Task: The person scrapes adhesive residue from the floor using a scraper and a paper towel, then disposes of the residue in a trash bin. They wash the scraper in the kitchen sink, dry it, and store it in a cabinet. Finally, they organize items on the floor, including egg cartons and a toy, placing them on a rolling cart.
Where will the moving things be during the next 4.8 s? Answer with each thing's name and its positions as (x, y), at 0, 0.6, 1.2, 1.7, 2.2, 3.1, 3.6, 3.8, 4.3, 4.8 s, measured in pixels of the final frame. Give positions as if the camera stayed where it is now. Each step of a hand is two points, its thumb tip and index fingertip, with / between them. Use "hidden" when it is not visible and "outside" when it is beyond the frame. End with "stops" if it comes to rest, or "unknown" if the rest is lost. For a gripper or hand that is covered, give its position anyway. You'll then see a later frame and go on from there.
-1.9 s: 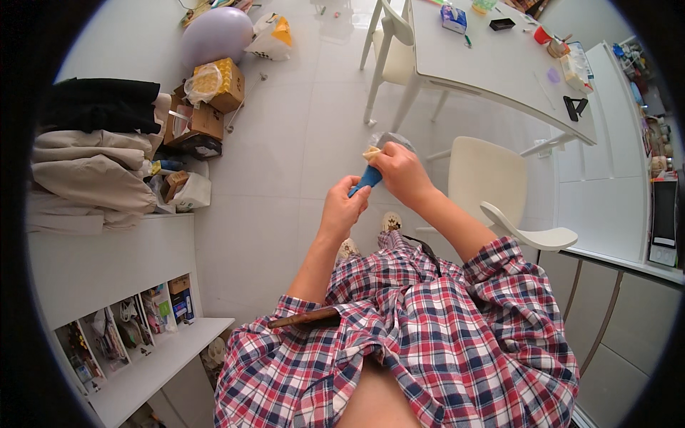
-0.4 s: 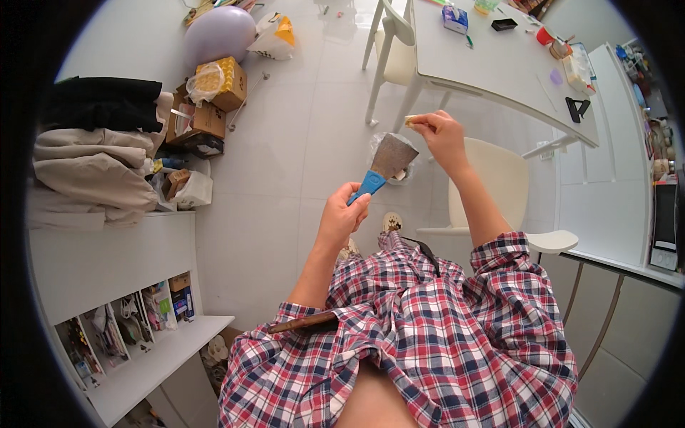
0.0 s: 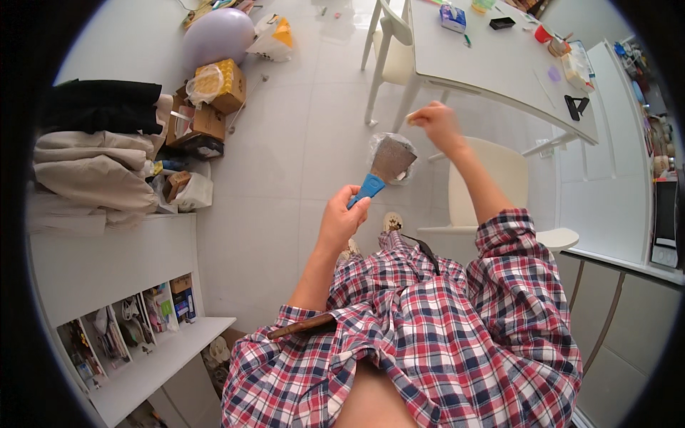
blue-handled metal scraper: (381, 172) (348, 161) (343, 162) (340, 195) (331, 208) (251, 297) (215, 310) (176, 323) (120, 357) (110, 339)
small yellowish wad of residue: (412, 117) (416, 140) (418, 155) (420, 167) hidden hidden hidden hidden hidden hidden
white cabinet door: (163, 366) (163, 366) (163, 366) (163, 366) (163, 366) (163, 366) (163, 366) (163, 366) (163, 366) (154, 425)
left hand: (368, 200)/(368, 196) (343, 185)/(342, 181) (341, 188)/(340, 184) (341, 219)/(341, 216) (333, 232)/(336, 229) (270, 303)/(269, 296) (235, 325)/(234, 316) (195, 348)/(195, 345) (190, 405)/(190, 415) (181, 413)/(184, 423)
right hand: (417, 124)/(411, 121) (420, 145)/(416, 143) (421, 160)/(422, 157) (420, 168)/(419, 162) (430, 198)/(429, 195) (291, 298)/(298, 305) (227, 300)/(237, 305) (182, 311)/(193, 314) (118, 348)/(126, 351) (114, 341)/(119, 343)

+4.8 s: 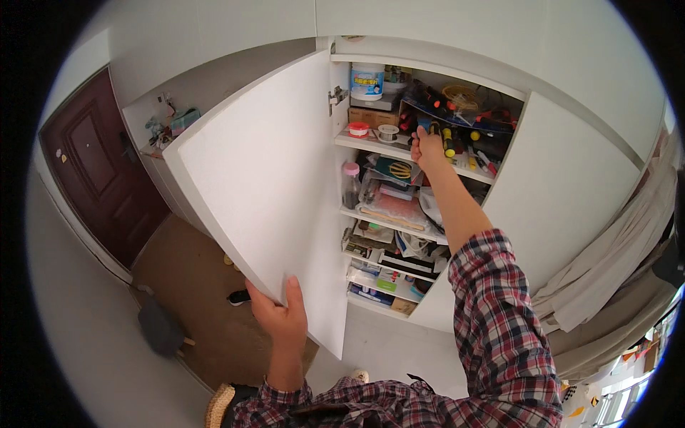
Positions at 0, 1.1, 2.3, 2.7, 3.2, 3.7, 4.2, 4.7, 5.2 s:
white cabinet door: (273, 198) (405, 136) (453, 140) hidden hidden hidden hidden hidden hidden
left hand: (290, 279)/(261, 261) (455, 227)/(443, 185) (476, 321)/(476, 319) (514, 351)/(511, 349) (555, 339)/(553, 343) (543, 333)/(540, 331) (558, 423)/(558, 423) (604, 406)/(603, 406) (576, 408)/(575, 405)
right hand: (418, 127)/(414, 137) (460, 343)/(454, 340) (496, 298)/(496, 298) (540, 346)/(542, 341) (541, 382)/(549, 385) (554, 377)/(546, 379) (596, 378)/(601, 370) (569, 419)/(566, 418) (531, 382)/(520, 393)

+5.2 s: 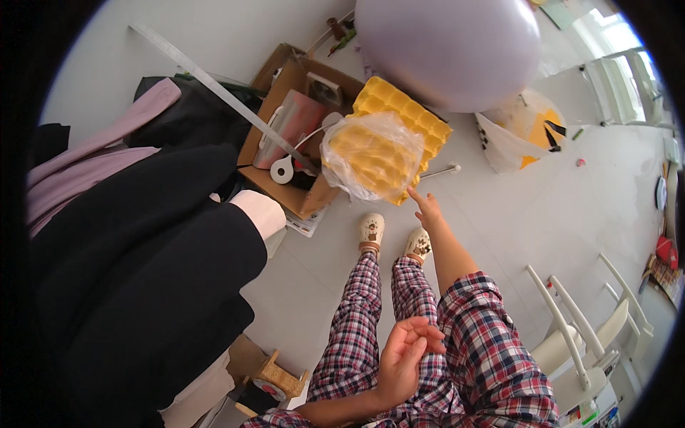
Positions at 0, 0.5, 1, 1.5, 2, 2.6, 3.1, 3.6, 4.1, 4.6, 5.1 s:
yellow egg cartons with clear plastic bag: (387, 141) (392, 145) (427, 170) (522, 224) (426, 169) (336, 130) (334, 117) (339, 106) stops
left hand: (421, 340)/(426, 321) (407, 336)/(411, 318) (421, 350)/(430, 334) (426, 350)/(433, 334) (422, 349)/(425, 327) (398, 339)/(395, 316) (394, 339)/(393, 317) (387, 334)/(383, 312) (380, 323)/(378, 304) (375, 310)/(374, 294) (377, 310)/(375, 292)
right hand: (409, 188)/(425, 193) (413, 196)/(422, 195) (444, 225)/(445, 216) (516, 278)/(522, 269) (447, 227)/(451, 214) (351, 167)/(368, 166) (349, 157)/(365, 154) (359, 139)/(374, 137) (396, 168)/(402, 166) (381, 167)/(386, 141) (395, 169)/(396, 167)

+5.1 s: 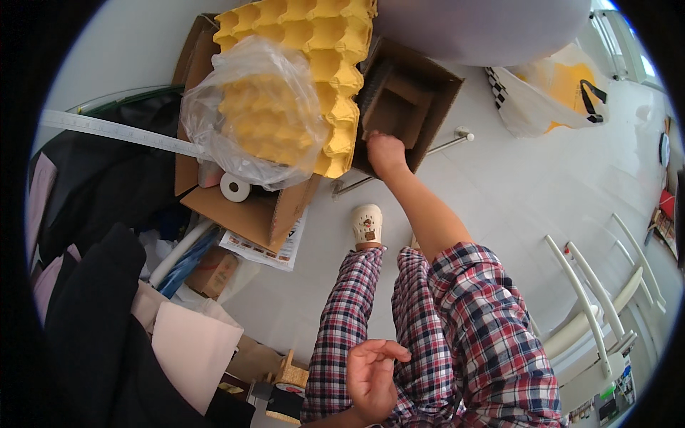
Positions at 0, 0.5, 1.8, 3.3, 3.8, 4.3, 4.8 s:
folded brown cardboard piece: (394, 113) (422, 158) (401, 100) hidden hidden hidden hidden
left hand: (385, 359)/(378, 338) (406, 385)/(403, 364) (397, 373)/(393, 353) (623, 337)/(632, 313) (680, 194)/(675, 157) unknown
right hand: (374, 144)/(375, 141) (449, 183)/(441, 153) (380, 126)/(384, 109) (652, 304)/(648, 316) unknown

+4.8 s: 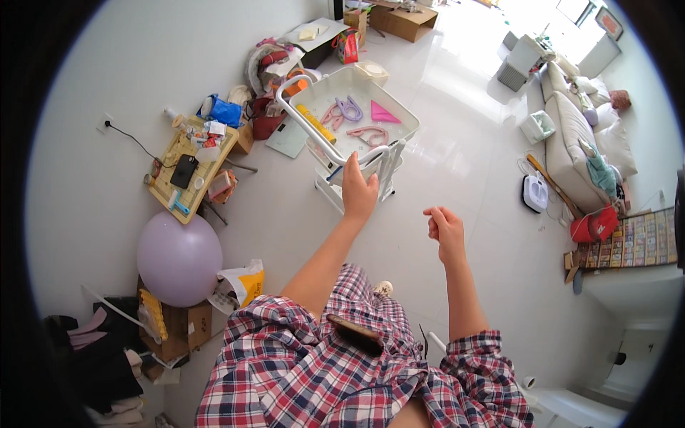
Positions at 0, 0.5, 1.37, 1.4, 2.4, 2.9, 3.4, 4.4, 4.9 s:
pink folding hanger: (369, 136) (369, 136) (379, 173) (377, 171) (391, 179) (371, 167) (383, 172) (383, 190) (408, 168)
purple folding hanger: (349, 109) (349, 109) (349, 109) (349, 109) (360, 158) (378, 175) (389, 185) (389, 196) (400, 188)
pink folding hanger: (333, 117) (333, 117) (333, 117) (333, 117) (333, 117) (333, 117) (351, 168) (379, 168) (410, 187)
left hand: (373, 176)/(353, 153) (346, 163)/(338, 153) (352, 222)/(336, 226) (351, 223)/(333, 229) (364, 205)/(369, 202) (363, 194)/(361, 187) (392, 199)/(369, 197) (378, 200)/(370, 206) (400, 215)/(364, 202)
right hand: (433, 210)/(426, 217) (398, 158)/(397, 158) (385, 192)/(382, 190) (384, 191)/(381, 189) (371, 184)/(367, 175) (399, 202)/(395, 190) (356, 170)/(343, 161) (384, 176)/(385, 177) (418, 184)/(410, 179)

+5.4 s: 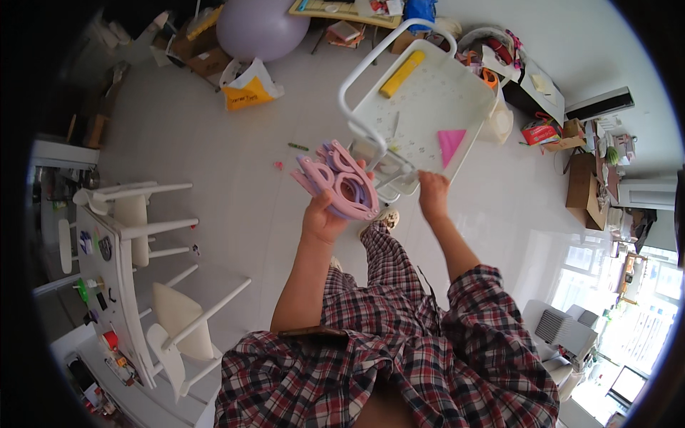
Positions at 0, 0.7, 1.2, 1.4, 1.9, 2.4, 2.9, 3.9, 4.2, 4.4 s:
pink folding hanger: (348, 171) (361, 228) (392, 193) (405, 185) (410, 190) (420, 192) (415, 197) (405, 190) (408, 180) (412, 175)
purple folding hanger: (339, 182) (355, 234) (387, 197) (399, 188) (402, 194) (411, 195) (408, 200) (398, 193) (400, 181) (404, 175)
pink folding hanger: (335, 190) (345, 241) (384, 205) (397, 198) (401, 206) (414, 203) (416, 209) (403, 210) (404, 198) (406, 191)
clear mesh pouch with blue zipper: (377, 163) (377, 163) (400, 140) (413, 142) (418, 144) (479, 179) (452, 199) (449, 221) stops
white paper roll: hidden hidden hidden hidden hidden (416, 135) (416, 135) (404, 125) (435, 161) (450, 188)
left hand: (328, 195)/(344, 155) (358, 246)/(362, 215) (386, 207)/(394, 181) (399, 200)/(407, 173) (402, 209)/(414, 177) (410, 213)/(426, 180) (410, 220)/(420, 184) (400, 210)/(406, 176) (402, 197)/(407, 163) (406, 192)/(412, 155)
right hand: (425, 183)/(419, 172) (453, 191)/(457, 184) (449, 123)/(455, 115) (455, 115)/(457, 113) (468, 92)/(466, 86) (536, 193)/(529, 186) (459, 219)/(458, 221) (394, 116)/(404, 101) (432, 120)/(433, 113) (448, 153)/(444, 139)

